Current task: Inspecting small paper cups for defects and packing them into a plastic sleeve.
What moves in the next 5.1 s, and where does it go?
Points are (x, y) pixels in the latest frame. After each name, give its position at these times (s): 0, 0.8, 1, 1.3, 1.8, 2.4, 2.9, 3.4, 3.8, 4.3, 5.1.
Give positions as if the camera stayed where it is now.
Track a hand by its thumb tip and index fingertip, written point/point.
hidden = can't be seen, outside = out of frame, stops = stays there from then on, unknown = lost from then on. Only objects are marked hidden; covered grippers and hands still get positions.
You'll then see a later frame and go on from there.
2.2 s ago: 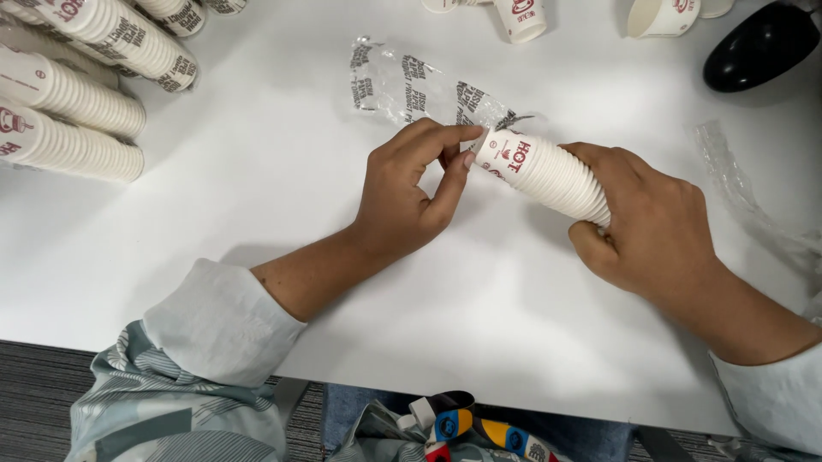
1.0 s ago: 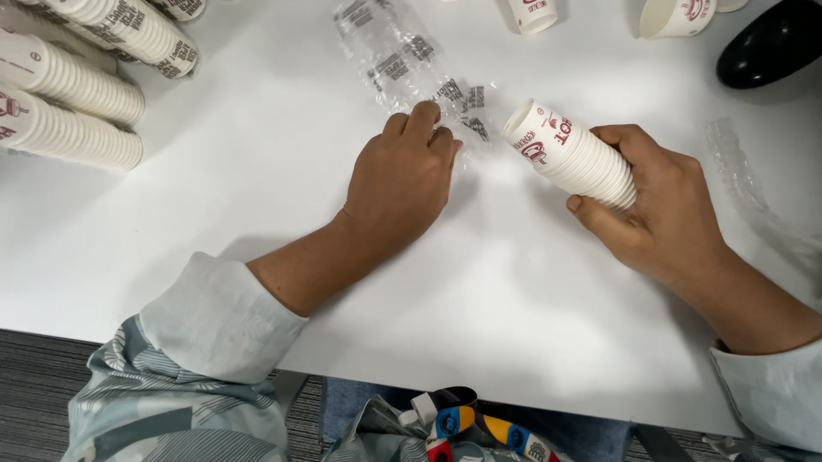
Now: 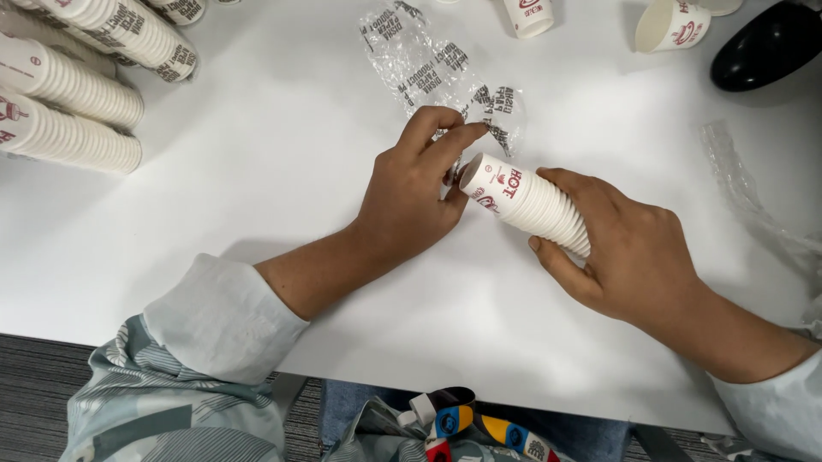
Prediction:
stack of white paper cups: (529, 203) (532, 204) (531, 205) (528, 208) (535, 205) (540, 194) (537, 206) (527, 205) (526, 226) (525, 224) (521, 209)
clear printed plastic sleeve: (437, 77) (435, 95) (434, 88) (430, 85) (414, 85) (417, 79) (408, 89) (412, 108) (480, 150) (464, 154) (441, 101)
left hand: (464, 178)/(480, 129) (461, 174)/(463, 159) (462, 163)/(462, 148) (465, 171)/(465, 165) (480, 167)/(477, 158) (480, 182)/(488, 161) (479, 252)/(445, 212) (505, 217)/(420, 144) (520, 241)/(501, 166) (478, 222)/(440, 137) (493, 198)/(487, 158)
right hand: (539, 239)/(549, 178) (545, 239)/(552, 174) (544, 240)/(550, 173) (541, 242)/(548, 171) (535, 236)/(551, 171) (532, 230)/(560, 166) (523, 242)/(554, 176) (517, 245)/(545, 180) (508, 272)/(565, 165) (515, 267)/(530, 187) (509, 253)/(562, 199)

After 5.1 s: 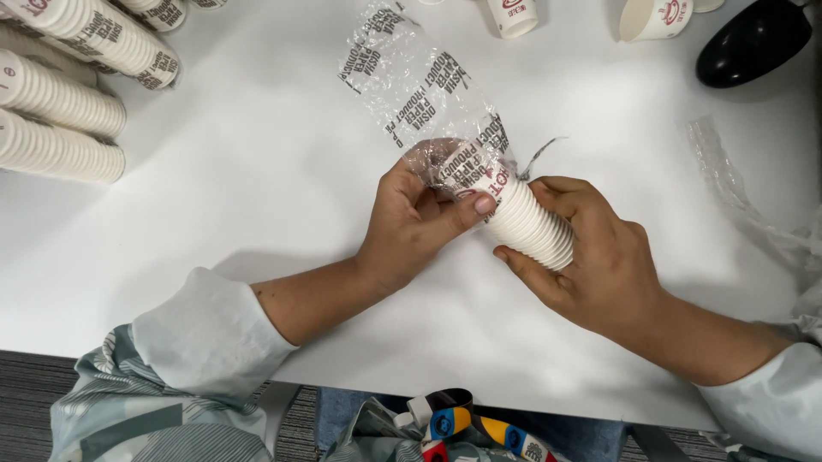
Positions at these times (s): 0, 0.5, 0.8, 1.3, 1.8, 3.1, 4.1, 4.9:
stack of white paper cups: (511, 208) (508, 209) (502, 207) (502, 196) (502, 201) (502, 204) (495, 207) (494, 187)
clear printed plastic sleeve: (426, 100) (434, 98) (420, 95) (430, 89) (421, 91) (470, 120) (477, 195) (500, 190)
left hand: (482, 198)/(475, 157) (484, 190)/(490, 180) (494, 197)/(502, 191) (499, 218)/(511, 191) (489, 197)/(513, 190) (520, 247)/(536, 219) (523, 255)/(531, 214) (427, 155)/(465, 148)
right hand: (501, 252)/(552, 197) (498, 246)/(547, 189) (493, 248)/(541, 194) (498, 242)/(545, 183) (493, 251)/(577, 141) (505, 250)/(548, 156) (534, 229)/(586, 242) (564, 213)/(611, 219)

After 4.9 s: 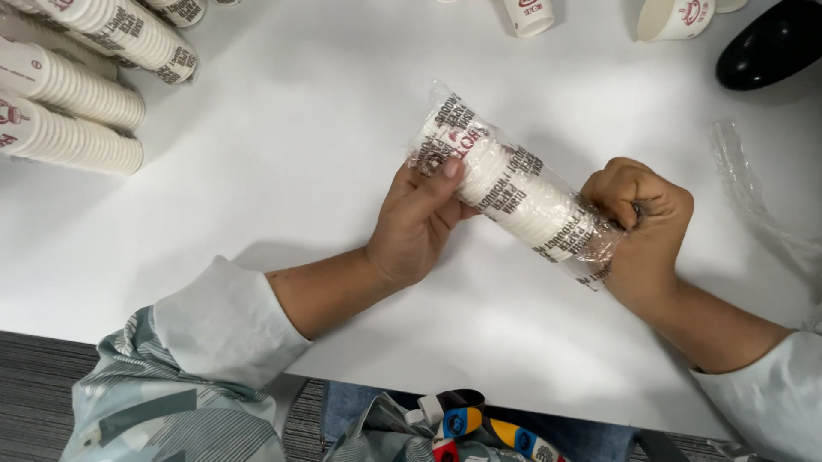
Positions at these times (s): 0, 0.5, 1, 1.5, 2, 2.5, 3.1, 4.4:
stack of white paper cups: (507, 186) (543, 171) (547, 173) (520, 184) (487, 163) (479, 185) (498, 190) (432, 208)
clear printed plastic sleeve: (514, 189) (548, 175) (551, 176) (533, 188) (520, 161) (479, 184) (498, 189) (426, 206)
left hand: (442, 152)/(480, 146) (439, 163)/(455, 111) (414, 152)/(418, 148) (507, 201)/(508, 170) (497, 204)/(496, 175) (512, 237)/(494, 189) (519, 245)/(504, 193) (517, 262)/(509, 194)
right hand: (577, 214)/(625, 221) (592, 192)/(578, 156) (577, 198)/(574, 159) (551, 221)/(605, 196) (609, 262)/(631, 210) (591, 251)/(590, 227) (553, 240)/(594, 235) (551, 235)/(548, 208)

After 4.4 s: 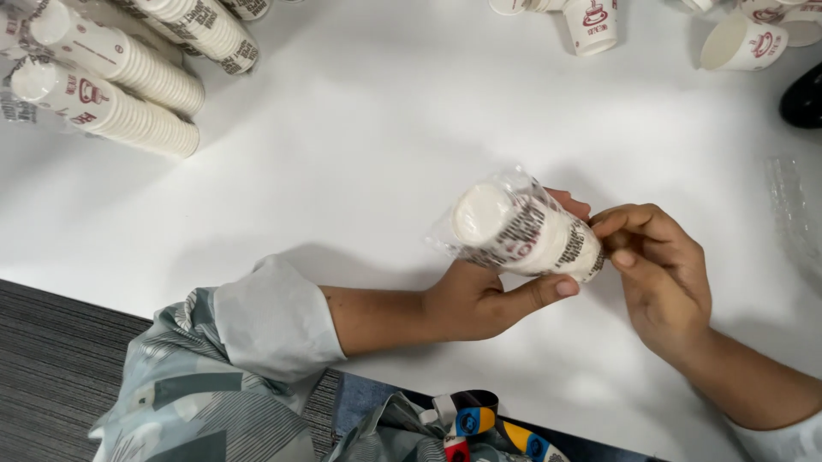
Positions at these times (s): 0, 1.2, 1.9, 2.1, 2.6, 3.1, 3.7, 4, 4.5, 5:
stack of white paper cups: (527, 234) outside stops
clear printed plastic sleeve: (520, 231) outside stops
small paper cup with red print: (744, 44) (744, 44) (744, 44) (744, 44) (744, 44) outside (564, 154) (612, 144) (602, 193) (647, 177)
left hand: (570, 287)/(566, 217) (386, 81)/(310, 56) (308, 2)/outside (316, 10)/(288, 1) (401, 25)/(375, 10) (476, 107)/(475, 84) (539, 47)/(568, 55) (617, 76)/(621, 109) (635, 222)/(629, 128) (617, 134)/(617, 125)
right hand: (600, 261)/(597, 233) (557, 251)/(556, 221) outside outside (749, 134)/outside (653, 83)/(709, 14) (570, 227)/(595, 150) (587, 236)/(613, 153) (627, 212)/(642, 168) (629, 215)/(660, 155)

